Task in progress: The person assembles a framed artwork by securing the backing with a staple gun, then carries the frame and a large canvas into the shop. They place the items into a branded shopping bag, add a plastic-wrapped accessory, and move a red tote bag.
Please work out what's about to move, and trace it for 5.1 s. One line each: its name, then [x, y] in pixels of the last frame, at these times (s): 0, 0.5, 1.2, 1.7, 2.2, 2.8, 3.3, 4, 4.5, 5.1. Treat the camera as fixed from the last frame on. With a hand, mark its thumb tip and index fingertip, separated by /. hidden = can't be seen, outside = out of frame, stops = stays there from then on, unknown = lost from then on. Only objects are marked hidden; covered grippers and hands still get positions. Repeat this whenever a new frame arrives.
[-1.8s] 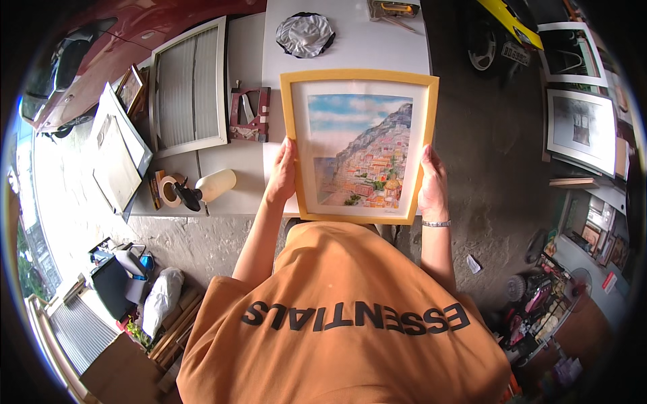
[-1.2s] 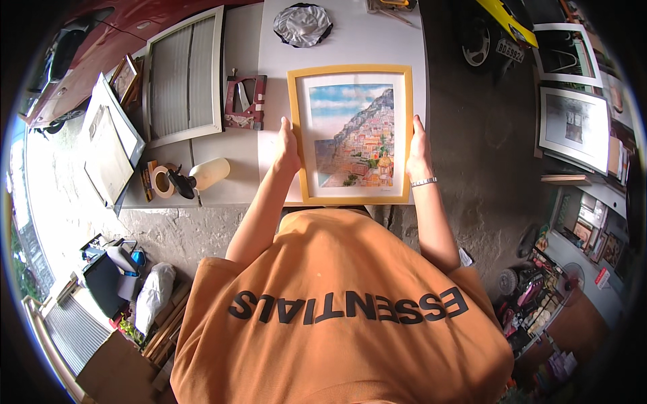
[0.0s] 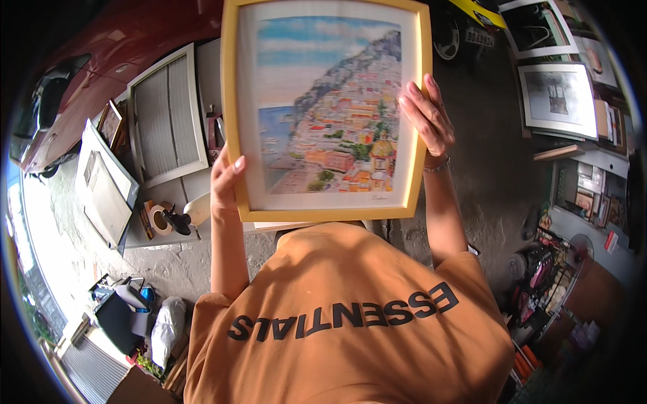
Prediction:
yellow wooden picture frame with coastal artwork: [327, 109] [320, 128] [326, 127] [335, 166] [331, 149] [323, 148] stops
red staple gun: [214, 132] [214, 132] [214, 132] [214, 132] [214, 132] [214, 132] [214, 132] [282, 107] [350, 115] [345, 111]
left hand: [240, 159]/[243, 125] [252, 169]/[254, 153] [267, 167]/[270, 152] [238, 150]/[270, 137] [301, 160]/[282, 156] [316, 164]/[298, 134] [347, 131]/[334, 110] [327, 155]/[323, 127] [336, 107]/[334, 97] [336, 108]/[335, 97]
right hand: [399, 100]/[404, 96] [433, 113]/[429, 94] [424, 136]/[413, 133] [413, 118]/[387, 113] [368, 150]/[377, 144] [358, 28]/[355, 10] [244, 148]/[231, 149] [318, 118]/[311, 107] [353, 125]/[355, 136] [352, 125]/[353, 131]

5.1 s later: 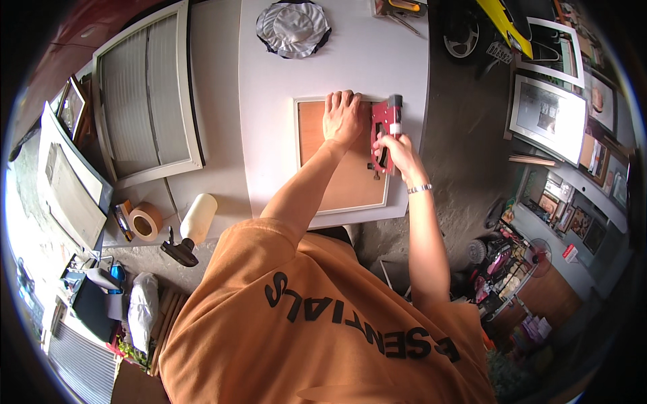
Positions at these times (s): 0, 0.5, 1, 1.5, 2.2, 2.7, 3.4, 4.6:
red staple gun: [385, 132] [339, 129] [339, 128] [350, 147] [319, 197] [291, 342] [312, 364] [398, 331]
left hand: [358, 108]/[358, 95] [315, 105]/[316, 93] [317, 107]/[320, 94] [313, 110]/[306, 90] [273, 185]/[304, 172] [363, 347]/[338, 344] [309, 378]/[313, 373] [393, 328]/[396, 325]
right hand: [380, 138]/[377, 144] [335, 133]/[333, 144] [338, 128]/[336, 135] [354, 147]/[349, 147] [329, 212]/[342, 199] [325, 320]/[318, 312] [309, 357]/[311, 352] [333, 365]/[333, 364]

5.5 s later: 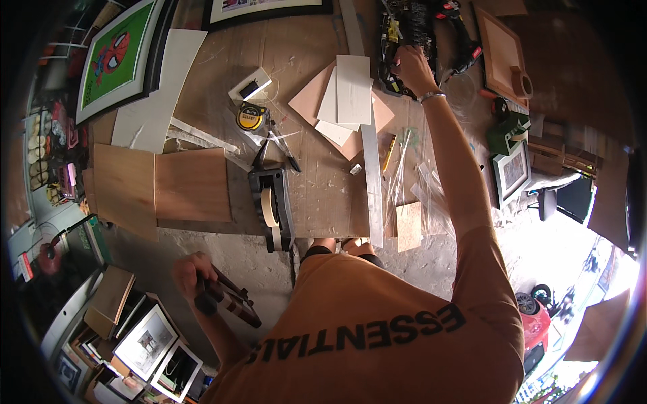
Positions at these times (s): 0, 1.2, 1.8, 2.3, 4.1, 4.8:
red staple gun: [226, 296] [345, 298] [449, 354] [438, 377] [408, 389] [360, 381]
strip of staples: hidden [466, 130] [466, 364] [447, 385] hidden hidden
left hand: [184, 268]/[205, 275] [378, 310]/[355, 307] [424, 387]/[427, 377] [409, 399]/[416, 391] [409, 396]/[411, 392] [369, 376]/[370, 379]
right hand: [393, 66]/[397, 60] [471, 145]/[474, 133] [460, 368]/[468, 368] [441, 388]/[445, 388] [410, 385]/[406, 380] [362, 381]/[361, 378]

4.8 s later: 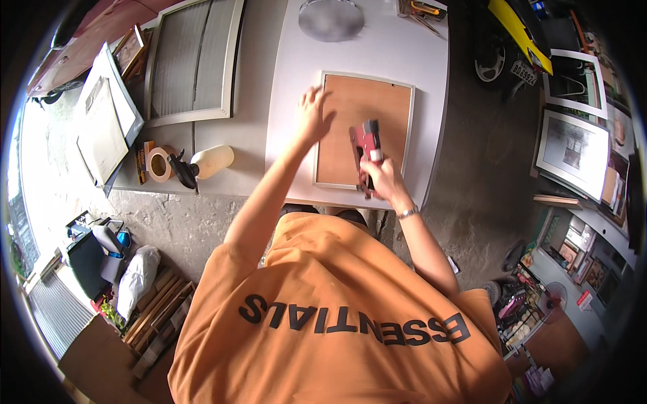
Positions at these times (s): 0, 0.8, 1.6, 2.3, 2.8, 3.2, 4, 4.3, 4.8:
red staple gun: [367, 155] [361, 98] [368, 102] [351, 92] [359, 119] [343, 131] [352, 163] [339, 175] [373, 119]
left hand: [336, 112]/[333, 91] [348, 86]/[355, 80] [337, 117]/[326, 97] [333, 114]/[325, 94] [334, 128]/[323, 110] [330, 143]/[323, 124] [327, 168]/[319, 149] [326, 179]/[319, 160] [320, 180]/[313, 167]
right hand: [362, 162]/[362, 167] [358, 103]/[356, 113] [381, 120]/[378, 116] [366, 100]/[368, 95] [380, 130]/[374, 120] [363, 137]/[363, 131] [373, 175]/[369, 164] [357, 183]/[357, 174] [389, 137]/[388, 124]

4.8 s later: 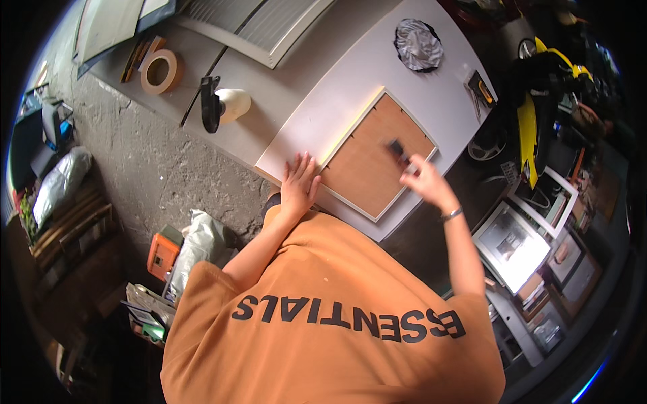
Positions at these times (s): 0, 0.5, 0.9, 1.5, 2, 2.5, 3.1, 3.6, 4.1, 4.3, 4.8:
red staple gun: [399, 156] [431, 83] [430, 86] [430, 86] [429, 85] [444, 150] [417, 158] [390, 151] [388, 134] [397, 144] [384, 120]
left hand: [317, 177]/[317, 161] [339, 197]/[336, 201] [327, 184]/[312, 182] [395, 122]/[403, 119] [398, 125]/[406, 119] [403, 126]/[407, 123] [402, 130]/[407, 125] [380, 111]/[389, 102] [381, 109]/[387, 104] [375, 108]/[381, 91] [346, 130]/[355, 105]
right hand: [403, 177]/[406, 165] [410, 108]/[430, 98] [418, 136]/[424, 136] [333, 203]/[325, 202] [425, 103]/[430, 83] [432, 159]/[433, 154] [409, 159]/[405, 168] [381, 153]/[376, 156] [383, 134]/[376, 143] [391, 148]/[386, 148] [397, 137]/[396, 129]

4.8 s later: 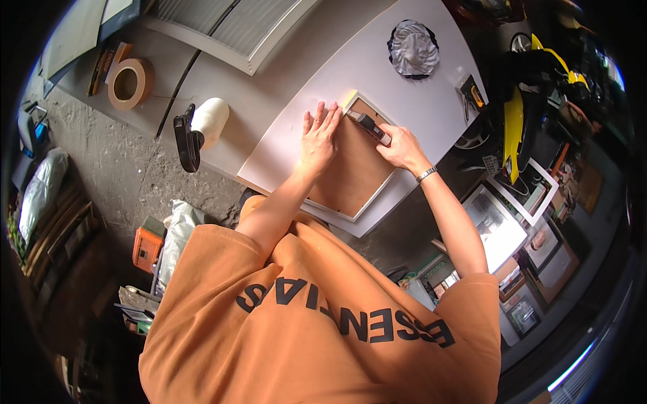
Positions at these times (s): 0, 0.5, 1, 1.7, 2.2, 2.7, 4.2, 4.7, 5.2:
yellow wooden picture frame with coastal artwork: [351, 159] [351, 159] [351, 159] [351, 159] [351, 159] [352, 158] [82, 277] [84, 288] [77, 271]
red staple gun: [370, 127] [369, 144] [348, 152] [317, 192] [360, 184] [437, 127] hidden hidden hidden
left hand: [329, 132]/[340, 107] [331, 135]/[332, 114] [314, 154]/[323, 130] [295, 186]/[299, 166] [290, 181]/[295, 165] [297, 149]/[295, 133] [83, 279]/[82, 248] [109, 299]/[108, 279] [100, 287]/[101, 271]
right hand: [382, 145]/[381, 135] [378, 163]/[377, 147] [360, 169]/[365, 165] [329, 207]/[331, 196] [364, 200]/[369, 187] [419, 136]/[430, 138] [36, 300]/[21, 182] [31, 284]/[34, 265] [48, 231]/[56, 228]

